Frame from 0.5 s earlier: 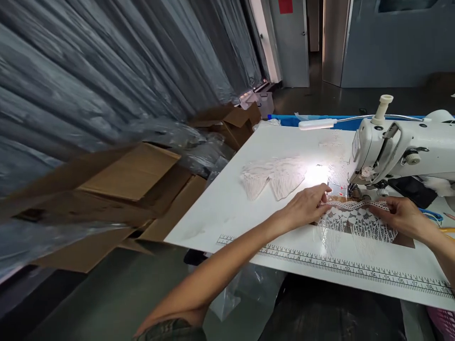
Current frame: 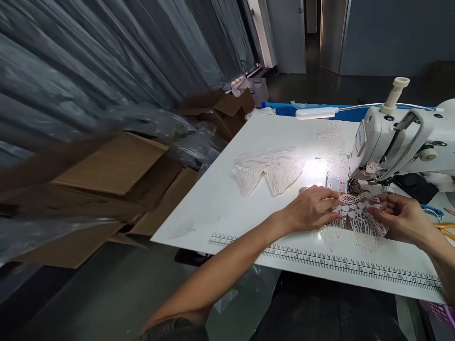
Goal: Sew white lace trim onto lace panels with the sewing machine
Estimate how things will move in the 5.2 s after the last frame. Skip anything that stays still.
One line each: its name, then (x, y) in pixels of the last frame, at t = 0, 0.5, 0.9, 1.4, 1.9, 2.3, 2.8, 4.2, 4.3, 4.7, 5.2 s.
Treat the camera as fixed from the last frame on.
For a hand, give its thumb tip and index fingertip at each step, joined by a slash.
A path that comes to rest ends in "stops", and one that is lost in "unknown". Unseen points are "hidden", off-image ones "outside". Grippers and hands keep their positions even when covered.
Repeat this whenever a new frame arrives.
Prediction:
white lace panel: (351, 218) (329, 213) (331, 208) (328, 212) (327, 212) (328, 213) (328, 212) (331, 218) (332, 217) (327, 214) (331, 221)
left hand: (342, 217)/(340, 206) (326, 207)/(325, 190) (327, 202)/(324, 186) (325, 201)/(324, 188) (324, 199)/(322, 187) (323, 201)/(323, 189) (324, 201)/(323, 188) (339, 214)/(336, 203) (343, 224)/(341, 203) (334, 194)/(329, 189) (338, 201)/(335, 204)
right hand: (363, 207)/(368, 205) (356, 206)/(347, 198) (350, 206)/(340, 196) (351, 208)/(340, 197) (354, 210)/(340, 201) (352, 211)/(340, 203) (360, 209)/(345, 201) (354, 219)/(339, 213) (353, 219)/(339, 212) (353, 218)/(338, 212) (349, 211)/(341, 193)

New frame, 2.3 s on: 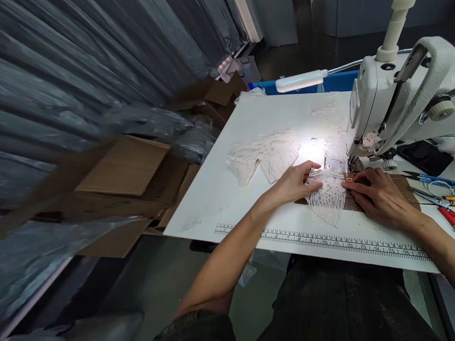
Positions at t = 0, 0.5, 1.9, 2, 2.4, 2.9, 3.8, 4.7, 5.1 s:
white lace panel: (327, 195) (327, 194) (331, 200) (331, 199) (326, 196) (330, 203) (329, 208) stops
left hand: (321, 184)/(321, 171) (322, 184)/(321, 170) (338, 196)/(336, 185) (343, 206)/(341, 184) (332, 176)/(327, 170) (336, 183)/(334, 186) (343, 187)/(343, 167) (347, 190)/(343, 163) (346, 187)/(342, 163)
right hand: (352, 192)/(340, 185) (361, 189)/(344, 182) (355, 199)/(339, 194) (354, 200)/(339, 194) (354, 199)/(338, 193) (348, 192)/(340, 174) (341, 181)/(341, 168) stops

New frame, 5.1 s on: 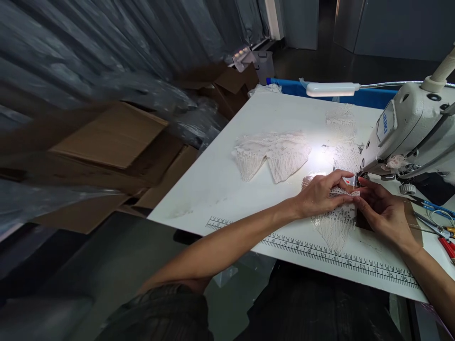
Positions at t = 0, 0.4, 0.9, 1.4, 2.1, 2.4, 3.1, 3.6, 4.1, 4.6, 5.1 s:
white lace panel: (336, 221) (337, 220) (337, 221) (337, 220) (340, 220) (340, 219) (340, 220) (340, 220) (339, 217) (340, 214) (344, 213)
left hand: (355, 201)/(354, 177) (355, 205)/(355, 177) (355, 206)/(356, 178) (355, 203)/(356, 177) (357, 205)/(355, 178) (354, 204)/(354, 179) (351, 202)/(356, 178) (356, 203)/(357, 179) (353, 193)/(353, 176) (354, 185)/(353, 186) (348, 207)/(352, 193)
right hand: (355, 197)/(355, 180) (357, 196)/(356, 181) (356, 197)/(357, 181) (358, 197)/(356, 182) (359, 198)/(356, 183) (359, 200)/(356, 182) (358, 197)/(356, 182) (359, 197)/(356, 183) (362, 196)/(358, 187) (357, 222)/(343, 212) (371, 217)/(356, 211)

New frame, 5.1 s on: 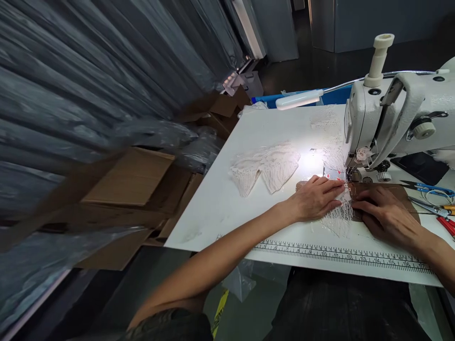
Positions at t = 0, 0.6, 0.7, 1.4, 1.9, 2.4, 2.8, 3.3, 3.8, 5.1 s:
white lace panel: (338, 209) (336, 210) (336, 209) (339, 210) (339, 207) (341, 206) (339, 204) (337, 200) (337, 200) (338, 195)
left hand: (341, 203)/(344, 189) (323, 198)/(341, 192) (326, 201)/(343, 191) (342, 205)/(345, 187) (335, 202)/(344, 187) (343, 203)/(346, 187) (343, 202)/(344, 186) (340, 193)/(345, 183) stops
right hand: (363, 208)/(350, 205) (358, 216)/(344, 216) (358, 216)/(345, 216) (358, 213)/(345, 212) (358, 207)/(345, 206) (363, 201)/(347, 200) (357, 206)/(343, 202) (355, 203)/(341, 198) stops

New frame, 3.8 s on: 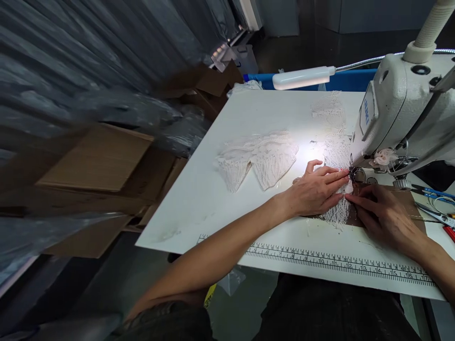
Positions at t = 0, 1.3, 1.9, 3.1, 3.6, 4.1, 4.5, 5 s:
white lace panel: (338, 202) (340, 197) (342, 193) (341, 181) (343, 183) (344, 185) (342, 181) (342, 180)
left hand: (342, 194)/(350, 183) (344, 194)/(347, 190) (347, 187)/(347, 177) (340, 209)/(340, 204) (341, 188)/(341, 191) (331, 183)/(351, 177) (338, 191)/(346, 195) (337, 194)/(345, 199)
right hand: (359, 206)/(343, 198) (361, 206)/(343, 199) (356, 200)/(346, 188) unknown

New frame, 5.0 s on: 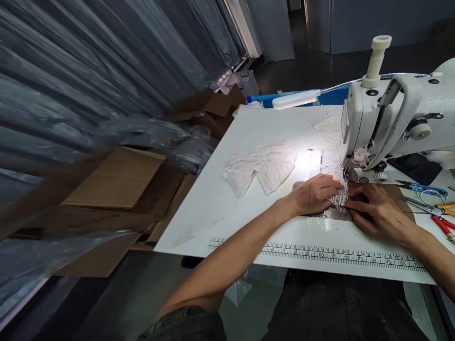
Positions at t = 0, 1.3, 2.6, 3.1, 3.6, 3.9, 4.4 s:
white lace panel: (336, 180) (335, 181) (333, 170) (334, 169) (333, 166) stops
left hand: (332, 193)/(339, 197) (339, 200)/(341, 203) (342, 192)/(343, 192) (342, 191)/(343, 192) (342, 178)/(337, 182) (343, 191)/(341, 194) (341, 188)/(339, 192)
right hand: (353, 209)/(341, 205) (356, 192)/(345, 185) (352, 193)/(345, 183) (367, 183)/(356, 181) (355, 197)/(342, 190) (355, 202)/(339, 202) (366, 187)/(356, 194)

